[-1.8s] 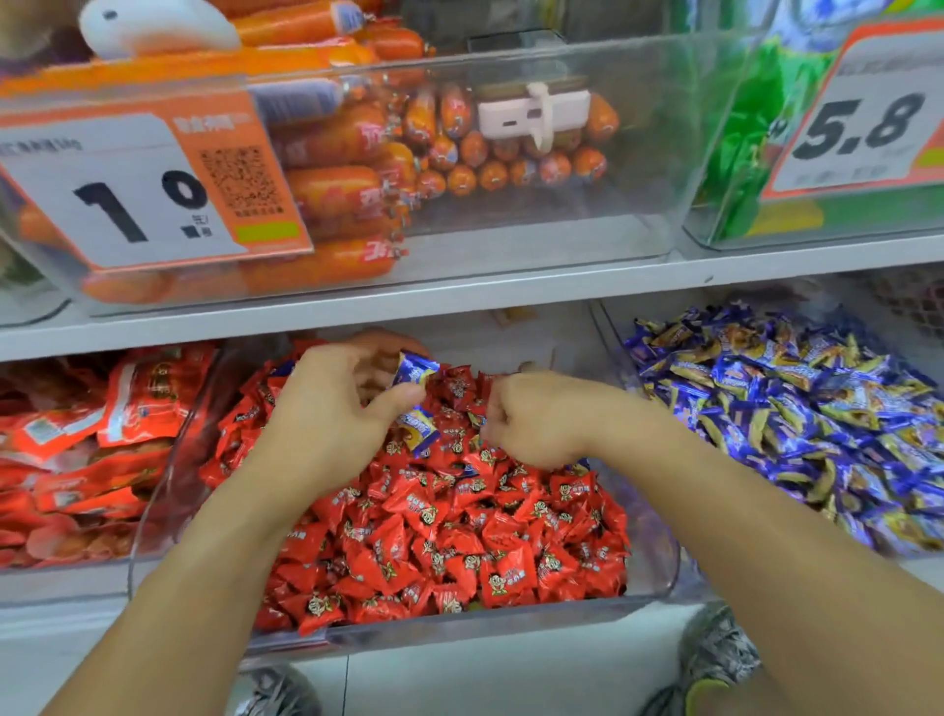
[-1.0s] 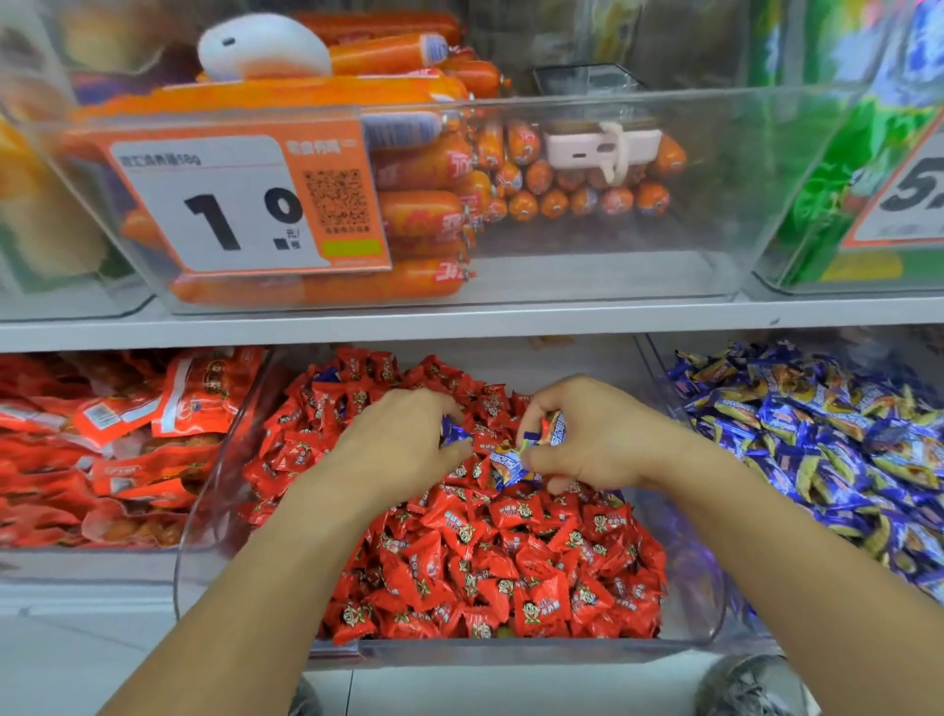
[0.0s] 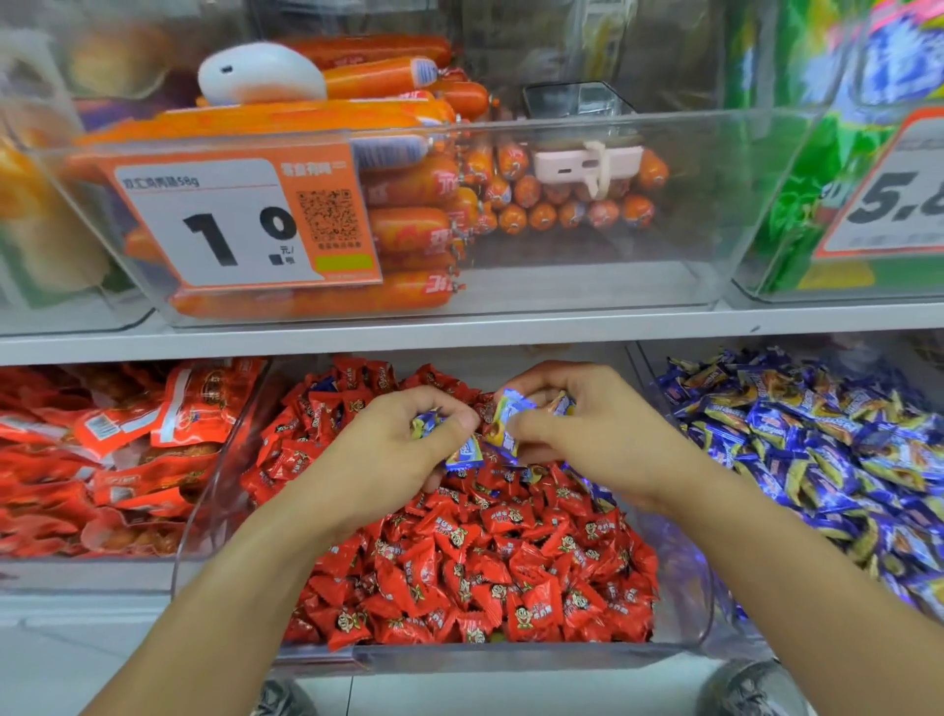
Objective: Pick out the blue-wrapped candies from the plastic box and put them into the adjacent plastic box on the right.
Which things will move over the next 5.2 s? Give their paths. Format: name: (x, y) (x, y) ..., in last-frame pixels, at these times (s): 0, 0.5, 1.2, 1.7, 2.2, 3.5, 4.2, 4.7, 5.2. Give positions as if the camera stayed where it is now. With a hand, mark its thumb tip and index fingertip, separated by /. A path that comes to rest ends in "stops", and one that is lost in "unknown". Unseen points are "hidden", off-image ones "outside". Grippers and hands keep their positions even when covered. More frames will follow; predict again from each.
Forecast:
bunch of blue-wrapped candies: (443, 435) (696, 518) hidden hidden hidden hidden hidden hidden hidden
bunch of blue-wrapped candies: (519, 416) (797, 461) hidden hidden hidden hidden hidden hidden hidden
bunch of blue-wrapped candies: hidden hidden hidden hidden (557, 447) (513, 414) (523, 429) (526, 406) (521, 427)
bunch of blue-wrapped candies: hidden hidden hidden hidden hidden (454, 394) (481, 475) (485, 480) (488, 485)
left hand: (474, 411)/(481, 425) (752, 399)/(745, 448) (643, 466)/(655, 462) (573, 554)/(561, 516) (569, 509)/(517, 533) (472, 398)/(473, 397) (501, 483)/(490, 449) (479, 426)/(453, 436) (494, 496)/(500, 452)
right hand: (507, 423)/(498, 409) (750, 500)/(754, 467) (820, 540)/(769, 478) (596, 451)/(570, 414) (573, 457)/(544, 445) (520, 422)/(508, 400) (522, 462)/(523, 443) (535, 432)/(509, 428) (511, 472)/(506, 417)

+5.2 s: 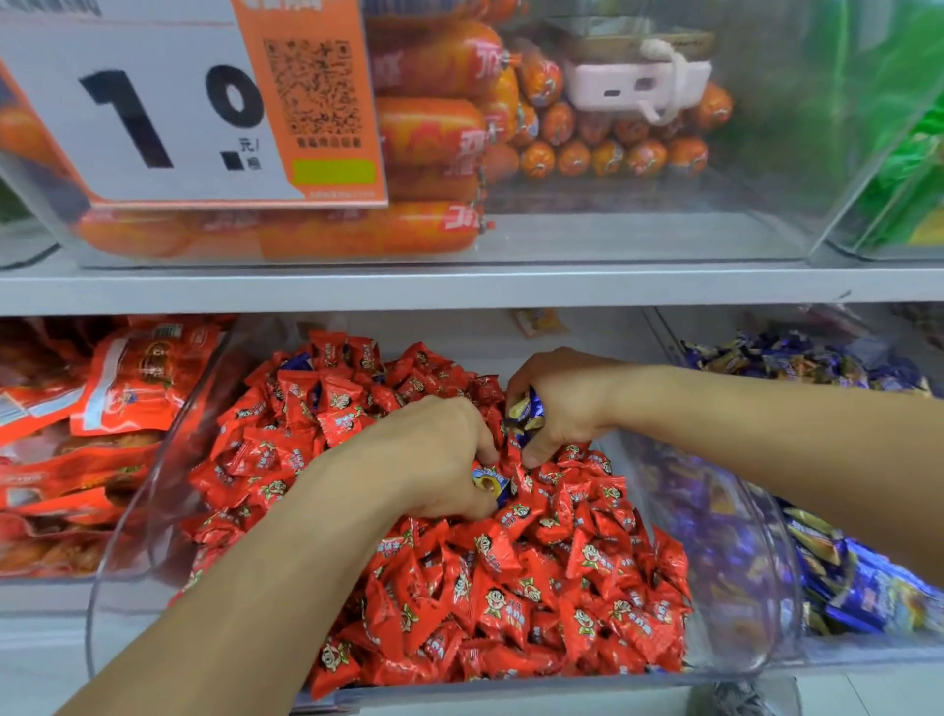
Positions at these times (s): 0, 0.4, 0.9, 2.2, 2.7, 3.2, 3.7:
bunch of blue-wrapped candies: (525, 415) (534, 404) (630, 432) hidden hidden hidden hidden
bunch of blue-wrapped candies: (491, 481) (488, 453) (527, 422) hidden hidden hidden hidden
left hand: (500, 494)/(503, 443) (505, 483)/(495, 449) (612, 398)/(595, 404) (417, 560)/(375, 450) (417, 522)/(386, 448) (402, 482)/(329, 433) (349, 479)/(362, 420)
right hand: (516, 466)/(507, 404) (522, 429)/(532, 400) (596, 453)/(586, 385) (432, 535)/(411, 464) (261, 425)/(269, 404) (474, 417)/(456, 400) (338, 553)/(325, 448)

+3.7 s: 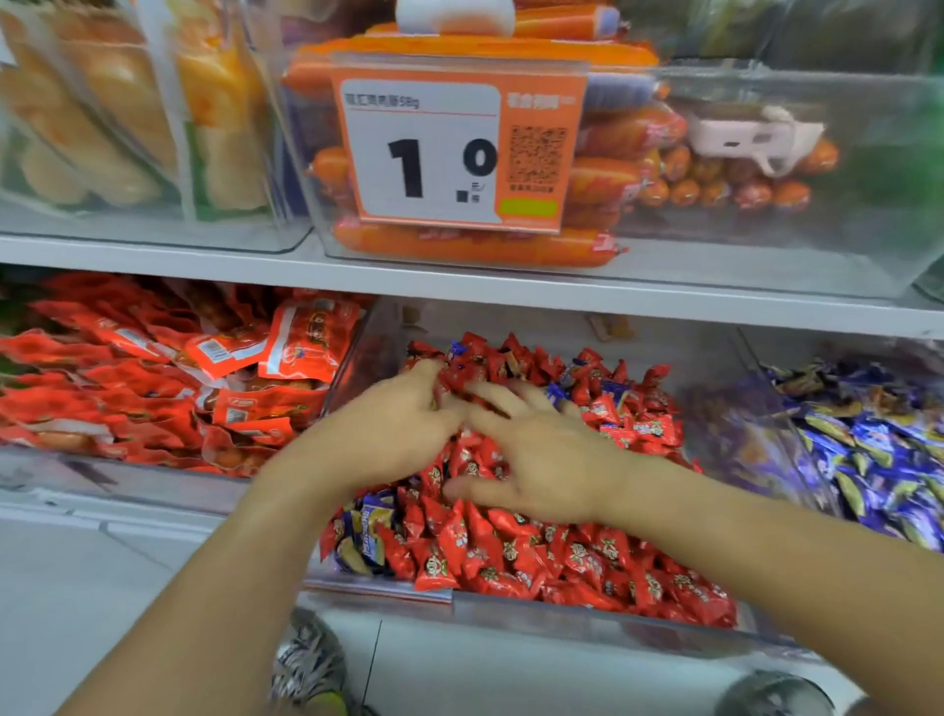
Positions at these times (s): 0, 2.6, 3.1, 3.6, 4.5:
handful of blue-wrapped candies: hidden (433, 501) (410, 523) (440, 479) (560, 437)
left hand: (466, 436)/(472, 393) (416, 528)/(451, 468) (371, 555)/(423, 467) (423, 522)/(448, 463) (516, 452)/(553, 400)

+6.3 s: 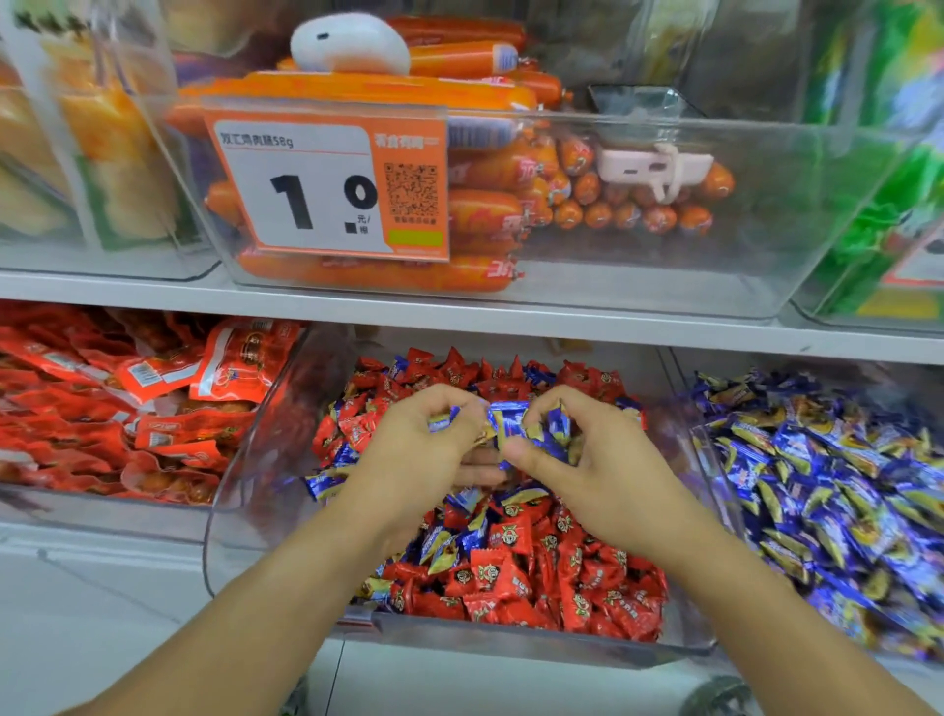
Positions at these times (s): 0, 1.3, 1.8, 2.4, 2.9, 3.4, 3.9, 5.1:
handful of blue-wrapped candies: (512, 427) (853, 454) hidden hidden hidden hidden hidden hidden
bunch of blue-wrapped candies: hidden hidden (622, 500) (599, 492) (637, 410) (617, 400) (518, 383) (465, 407)
bunch of blue-wrapped candies: hidden hidden hidden (485, 503) (494, 464) (440, 403) (379, 410) (403, 425)
left hand: (483, 404)/(495, 419) (865, 502)/(852, 407) (548, 553)/(558, 496) (492, 480)/(499, 454) (500, 467)/(499, 441) (454, 408)/(457, 380) (415, 406)/(405, 409) (419, 430)/(409, 441)
right hand: (502, 445)/(530, 441) outside/(856, 442) (639, 490)/(622, 460) (556, 543)/(596, 479) (625, 428)/(614, 404) (578, 397)/(602, 399) (492, 382)/(491, 359) (464, 407)/(469, 419)

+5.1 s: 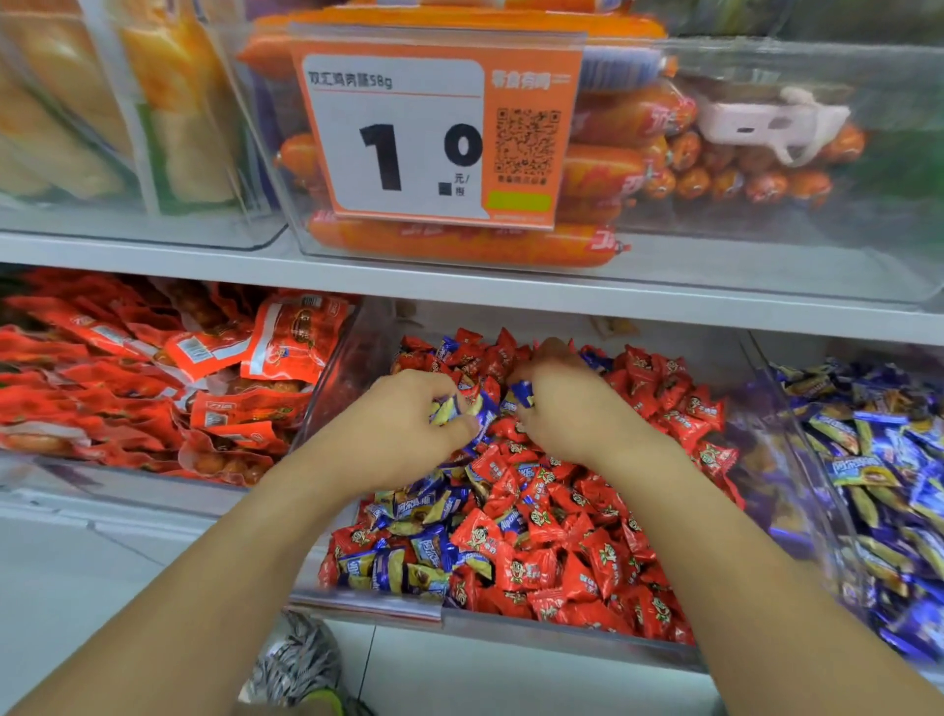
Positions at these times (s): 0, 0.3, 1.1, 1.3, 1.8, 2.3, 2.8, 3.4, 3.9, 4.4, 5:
bunch of blue-wrapped candies: (522, 393) (529, 386) outside outside hidden hidden hidden hidden hidden hidden hidden
bunch of blue-wrapped candies: (462, 410) (448, 394) (885, 478) outside hidden hidden hidden hidden hidden hidden hidden
handful of blue-wrapped candies: hidden hidden hidden hidden hidden (440, 515) (471, 481) (465, 500) (453, 449) (517, 426) (678, 446)
left hand: (479, 417)/(468, 427) (465, 391)/(458, 407) (911, 391)/(899, 452) outside (486, 501)/(497, 458) (431, 566)/(441, 482) (438, 522)/(463, 478) (447, 578)/(457, 506) (467, 461)/(468, 431) (533, 445)/(525, 392) (662, 422)/(670, 441)
right hand: (521, 393)/(525, 405) (525, 392)/(530, 387) outside outside/(933, 441) (877, 447)/(800, 415) (445, 574)/(436, 476) (497, 484)/(517, 472) (456, 536)/(472, 467) (489, 447)/(503, 449) (521, 434)/(517, 397) (669, 447)/(670, 400)

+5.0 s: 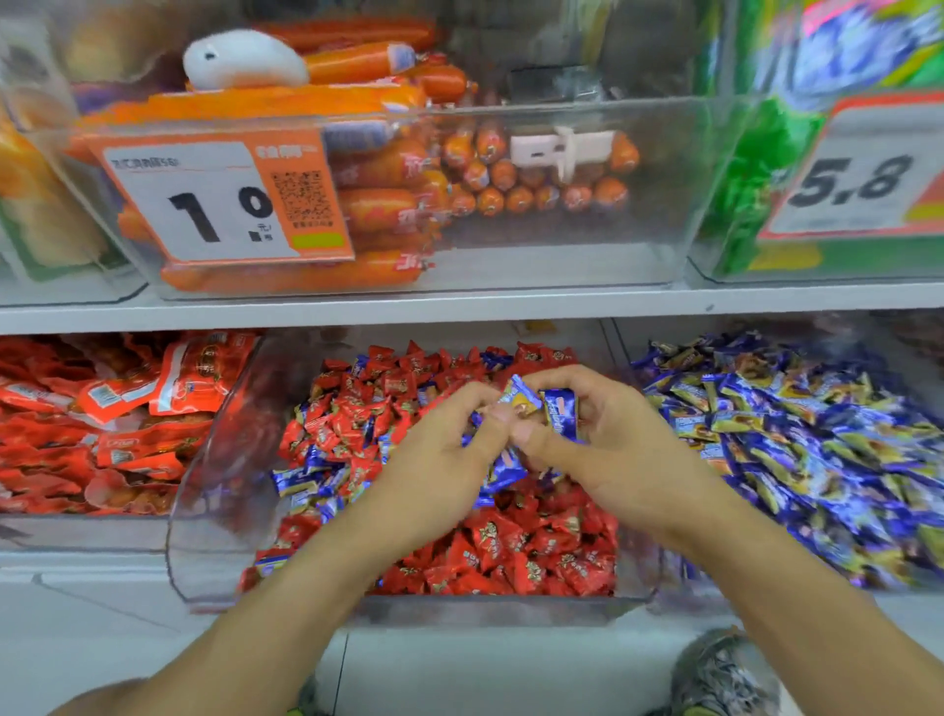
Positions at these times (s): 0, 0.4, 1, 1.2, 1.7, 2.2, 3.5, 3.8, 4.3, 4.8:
handful of blue-wrapped candies: (522, 424) (791, 395) hidden hidden hidden hidden hidden hidden hidden hidden
bunch of blue-wrapped candies: hidden hidden hidden (360, 504) (363, 503) (339, 497) (398, 451) (413, 453) (408, 445) (344, 405)
bunch of blue-wrapped candies: hidden hidden hidden hidden (393, 496) (388, 499) (469, 468) (489, 471) (467, 460) (462, 379)
left hand: (510, 405)/(522, 420) (790, 397)/(763, 364) (411, 500)/(419, 447) (337, 572)/(357, 461) (371, 530)/(355, 493) (340, 506)/(334, 483) (425, 471)/(374, 465) (430, 480)/(400, 463) (439, 478)/(375, 461) (375, 408)/(339, 435)
right hand: (508, 426)/(511, 385) (802, 386)/(791, 383) (609, 426)/(588, 414) (430, 468)/(410, 455) (366, 530)/(370, 491) (374, 515)/(366, 485) (421, 512)/(432, 490) (450, 519)/(457, 487) (428, 489)/(450, 465) (438, 400)/(466, 406)

